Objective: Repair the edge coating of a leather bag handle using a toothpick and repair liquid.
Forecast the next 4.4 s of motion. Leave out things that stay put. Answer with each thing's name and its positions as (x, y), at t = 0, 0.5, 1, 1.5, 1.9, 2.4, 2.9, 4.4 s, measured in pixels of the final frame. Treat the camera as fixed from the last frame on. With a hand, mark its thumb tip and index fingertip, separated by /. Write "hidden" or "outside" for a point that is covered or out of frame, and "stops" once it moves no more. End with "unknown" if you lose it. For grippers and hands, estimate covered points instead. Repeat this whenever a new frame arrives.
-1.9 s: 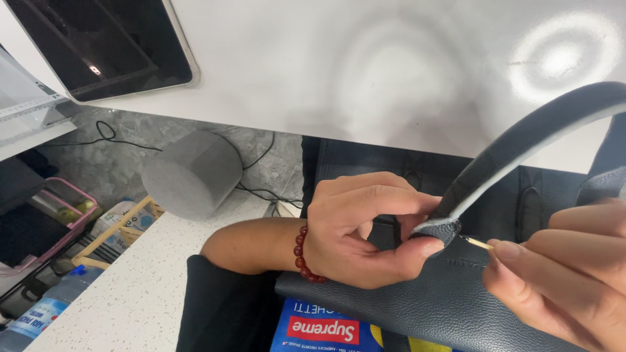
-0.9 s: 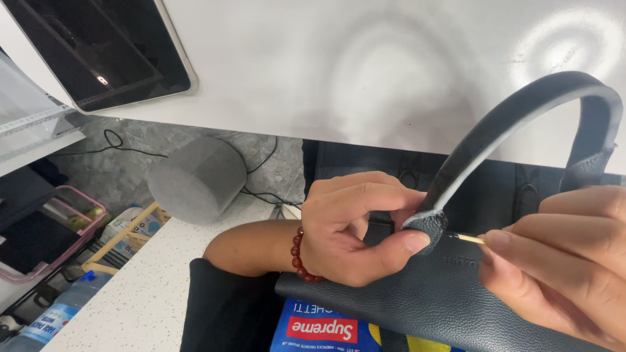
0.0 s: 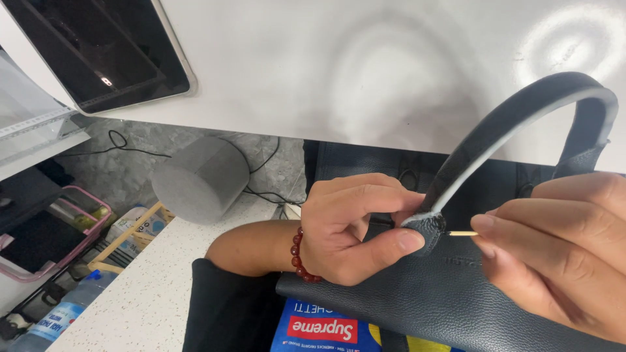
wooden toothpick with dark tip: (463, 234) (456, 233) (459, 230) (455, 232) (454, 208) (453, 209) (453, 206) (447, 209)
left hand: (415, 234)/(417, 196) (408, 226)/(419, 194) (409, 228)/(420, 196) (402, 210)/(421, 194) (399, 192)/(422, 174) (405, 194)/(425, 179) stops
right hand: (473, 242)/(478, 223) (469, 245)/(472, 223) (472, 244)/(476, 223) (475, 247)/(475, 223) (480, 224)/(476, 200) (474, 225)/(473, 204) (475, 225)/(474, 202) (481, 229)/(469, 205)

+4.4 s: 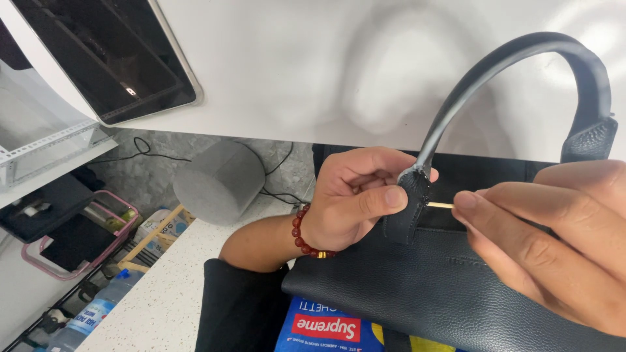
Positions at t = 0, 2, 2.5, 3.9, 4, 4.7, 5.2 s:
dark leather handbag: (465, 262) (500, 279) (489, 275) (473, 279) (475, 280) (483, 273) (474, 273)
wooden toothpick with dark tip: (440, 205) hidden hidden outside outside outside outside
left hand: (397, 195)/(419, 178) (412, 199)/(452, 200) (408, 205)/(448, 193) (429, 232)/(418, 215) (429, 236)/(421, 214) (422, 250)/(425, 203) (365, 234)/(438, 177)

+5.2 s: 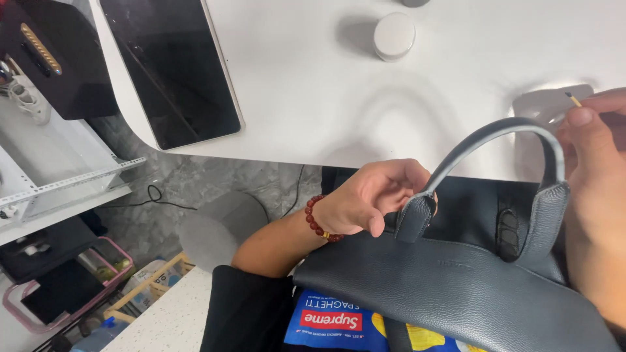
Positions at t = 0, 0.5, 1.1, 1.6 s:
dark leather handbag: (455, 264) (439, 260) (446, 243) (457, 245)
wooden toothpick with dark tip: (574, 100) (535, 46) outside outside
left hand: (372, 229)/(427, 195) (368, 209)/(414, 192) (362, 176)/(393, 168) (361, 201)/(399, 170)
right hand: (576, 133)/(575, 131) (546, 52)/(556, 55) outside outside

